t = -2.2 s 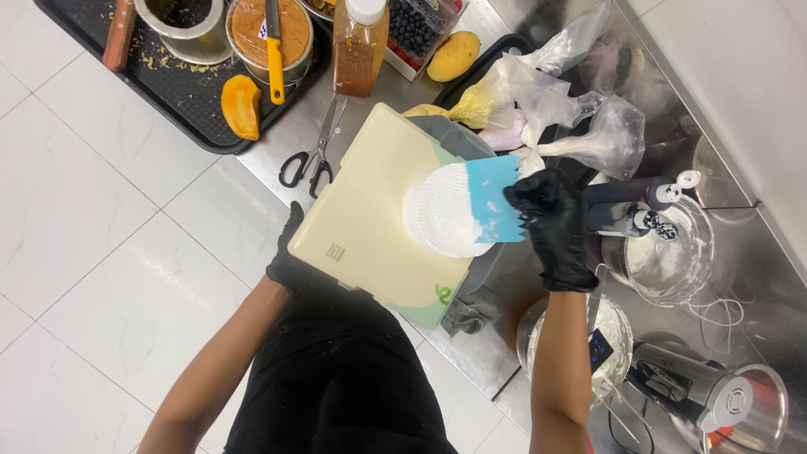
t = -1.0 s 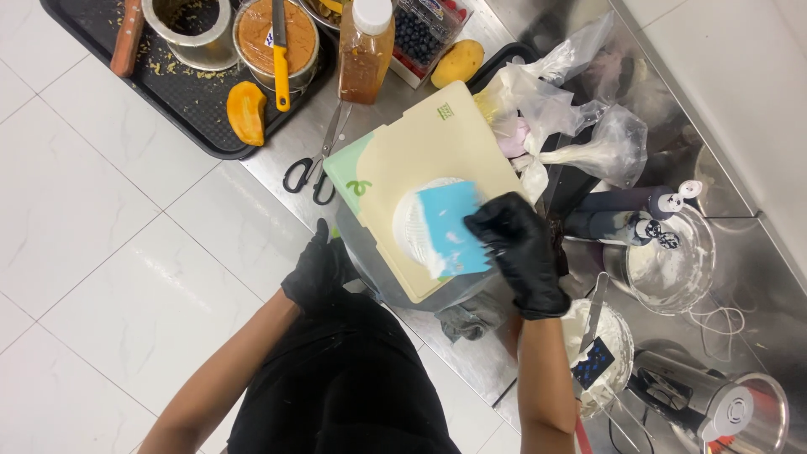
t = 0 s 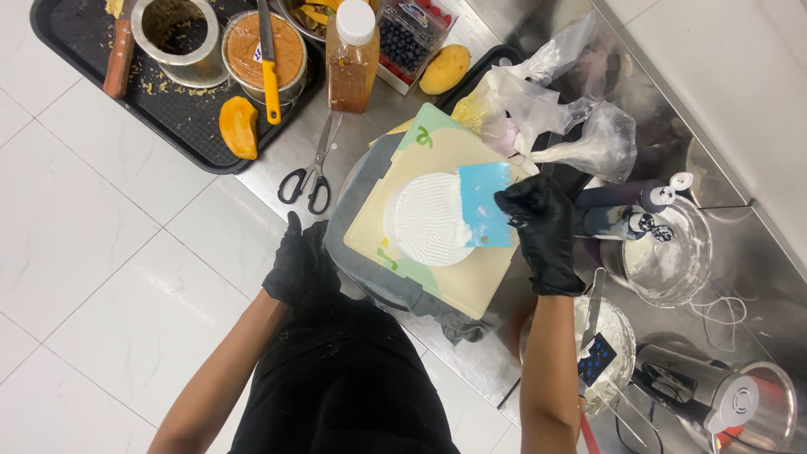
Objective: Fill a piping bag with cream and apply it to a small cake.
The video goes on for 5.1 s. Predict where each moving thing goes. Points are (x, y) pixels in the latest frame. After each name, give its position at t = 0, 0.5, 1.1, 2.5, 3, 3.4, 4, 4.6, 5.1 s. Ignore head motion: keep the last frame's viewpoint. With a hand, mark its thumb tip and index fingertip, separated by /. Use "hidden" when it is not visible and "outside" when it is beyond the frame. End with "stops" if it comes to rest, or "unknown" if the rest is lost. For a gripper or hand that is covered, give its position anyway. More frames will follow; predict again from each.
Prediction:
blue plastic cake scraper: (485, 204) (473, 209) (457, 215) (441, 250) (461, 228) (478, 212) (429, 235) (499, 218) (605, 335)
cream and green cutting board: (440, 209) (444, 223) (433, 241) (395, 208) (425, 191) (437, 200) (446, 211) (438, 242) (413, 241)
left hand: (309, 222)/(340, 230) (291, 211)/(338, 221) (309, 214)/(340, 230) (309, 216)/(352, 227) (305, 212)/(345, 226) (304, 214)/(347, 227) (305, 209)/(348, 225) (320, 219)/(348, 219) (316, 196)/(353, 218)
right hand: (487, 205)/(502, 199) (489, 205)/(505, 203) (466, 217)/(479, 214) (475, 239)/(489, 229) (468, 231)/(482, 226) (478, 213)/(491, 209) (463, 223)/(474, 218) (513, 220)/(530, 217) (606, 348)/(598, 337)

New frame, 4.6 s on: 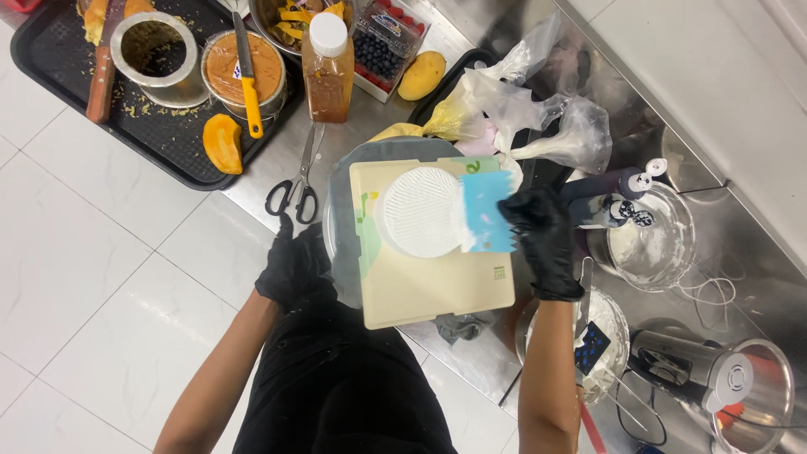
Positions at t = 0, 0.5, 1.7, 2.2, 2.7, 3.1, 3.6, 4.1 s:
blue plastic cake scraper: (487, 212) (602, 317) (545, 428) (547, 392) (516, 396) (554, 353) (501, 264) (476, 251)
small white frosted cake: (421, 212) (423, 206) (388, 199) (388, 199) (388, 199) (394, 206) (408, 210) (416, 220)
cream and green cutting board: (431, 241) (406, 243) (408, 227) (408, 227) (408, 227) (416, 227) (429, 205) (414, 194)
turntable covered with grey cloth: (407, 219) (400, 209) (373, 202) (373, 202) (373, 202) (378, 211) (393, 217) (396, 224)
left hand: (312, 230)/(340, 227) (305, 207)/(344, 225) (306, 203)/(325, 203) (304, 207)/(326, 206) (310, 214)/(327, 210) (322, 226)/(342, 224) (310, 220)/(342, 221) (321, 227)/(354, 236)
right hand: (501, 212)/(516, 208) (604, 329)/(596, 320) (550, 436)/(552, 408) (535, 412)/(544, 416) (502, 418)/(516, 409) (560, 371)/(567, 346) (506, 288)/(507, 281) (467, 278)/(474, 279)

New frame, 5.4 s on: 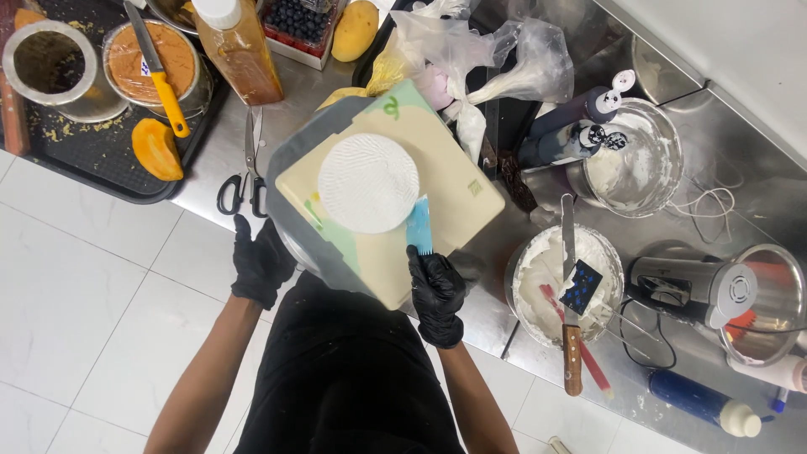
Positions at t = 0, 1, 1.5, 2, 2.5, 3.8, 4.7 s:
blue plastic cake scraper: (420, 227) (431, 227) (422, 231) (440, 228) (428, 223) stops
small white frosted cake: (368, 183) (380, 190) (367, 200) (387, 193) (374, 185) (372, 189) (381, 176)
cream and green cutting board: (390, 193) (358, 229) (386, 176) (336, 197) (390, 209) (392, 184) (373, 216)
left hand: (262, 222)/(303, 216) (337, 265)/(333, 234) (272, 220)/(311, 212) (289, 218)/(307, 204) (256, 212)/(300, 205) (267, 217)/(309, 207) (314, 215)/(278, 202)
right hand: (412, 256)/(416, 253) (425, 266)/(426, 262) (418, 263)/(419, 265) (433, 260)/(434, 260) (421, 261)/(420, 260) stops

